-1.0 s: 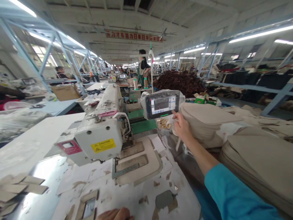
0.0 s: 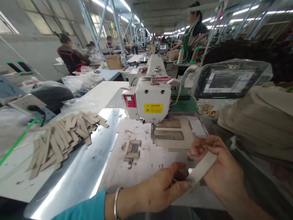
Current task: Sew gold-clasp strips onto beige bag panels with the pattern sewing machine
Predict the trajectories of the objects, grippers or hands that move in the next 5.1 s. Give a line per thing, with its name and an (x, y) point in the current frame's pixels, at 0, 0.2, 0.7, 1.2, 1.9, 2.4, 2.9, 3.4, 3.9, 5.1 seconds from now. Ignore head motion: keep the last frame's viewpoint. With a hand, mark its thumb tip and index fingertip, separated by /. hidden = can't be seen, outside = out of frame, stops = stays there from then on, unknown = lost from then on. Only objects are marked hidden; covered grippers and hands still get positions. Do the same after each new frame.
beige fabric strip: (201, 170) (193, 168) (178, 174) (174, 162) (167, 155) (169, 155) (167, 151) (167, 152) (170, 154) (171, 161)
left hand: (192, 188)/(188, 174) (182, 174)/(181, 182) (169, 169)/(170, 176) (150, 149)/(157, 144) (154, 155)/(159, 150) (162, 156)/(162, 144) (157, 147)/(160, 144) (157, 148)/(160, 146) (161, 158)/(163, 146) (162, 159)/(162, 148)
right hand: (205, 146)/(206, 144) (202, 150)/(199, 144) (189, 171)/(181, 167) (179, 151)/(174, 149) (177, 147)/(171, 147) (175, 146)/(170, 145) (176, 146)/(171, 145) (176, 145)/(171, 145) (174, 145)/(170, 144) (174, 150)/(164, 146)

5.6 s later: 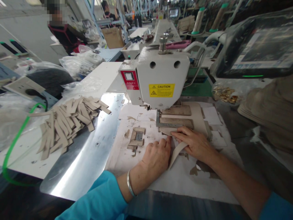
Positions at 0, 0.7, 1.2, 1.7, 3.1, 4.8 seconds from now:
right hand: (179, 139)/(171, 134) (180, 137)/(172, 135) (178, 137)/(172, 135) (181, 136)/(174, 134) (185, 138)/(175, 134) unknown

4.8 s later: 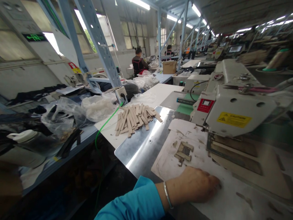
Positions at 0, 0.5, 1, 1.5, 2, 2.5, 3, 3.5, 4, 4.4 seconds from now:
beige fabric strip: hidden hidden outside (239, 190) (244, 190) (249, 170) (255, 166) (260, 173) (259, 188) (259, 190)

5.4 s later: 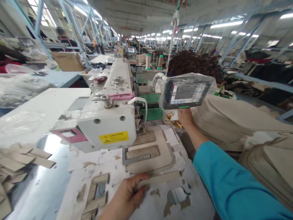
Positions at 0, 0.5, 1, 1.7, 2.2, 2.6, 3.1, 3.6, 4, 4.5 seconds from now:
beige fabric strip: (160, 179) (162, 178) (161, 178) (149, 175) (151, 183) (146, 173) (141, 170) (154, 171) (153, 163) (145, 151)
gold metal clasp: hidden hidden (172, 120) (166, 147) (160, 160) (164, 159) (164, 168) (161, 165) (159, 157) (160, 146)
left hand: (149, 186)/(151, 183) (148, 185)/(152, 184) (145, 186)/(152, 179) (144, 181)/(139, 175) (141, 177)/(138, 174) (131, 165)/(129, 167) (127, 166)/(124, 167) (149, 175)/(151, 171) (154, 164)/(152, 168) (161, 159)/(156, 143)
right hand: (178, 108)/(178, 106) (176, 121)/(174, 118) (171, 122)/(171, 125) (167, 150)/(163, 146) (161, 161)/(162, 156) (163, 157)/(165, 160) (164, 170)/(161, 169) (160, 162)/(161, 168) (162, 162)/(156, 156) (158, 147)/(163, 149)

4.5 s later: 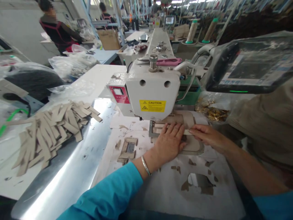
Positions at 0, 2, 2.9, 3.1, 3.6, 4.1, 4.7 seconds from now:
beige fabric strip: (172, 131) (172, 124) (169, 126) (168, 125) (168, 125) (171, 126) (166, 125)
gold metal clasp: (189, 131) (189, 123) (185, 126) (180, 126) hidden hidden (187, 126)
left hand: (188, 142)/(185, 127) (168, 139)/(167, 126) (173, 142)/(165, 128) (172, 142)/(167, 129) (174, 142)/(164, 127) (174, 141)/(165, 125) (182, 141)/(179, 125)
right hand: (188, 131)/(192, 134) (182, 123)/(185, 126) (177, 127)/(181, 130) (175, 126)/(178, 128) (176, 123)/(184, 127) (175, 124)/(184, 128) (182, 126)/(190, 129)

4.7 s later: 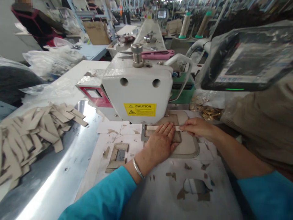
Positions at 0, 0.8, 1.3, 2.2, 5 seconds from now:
left hand: (177, 144)/(173, 127) (176, 143)/(173, 125) (176, 142)/(173, 125) (175, 143)/(173, 129) (289, 113)/(278, 97)

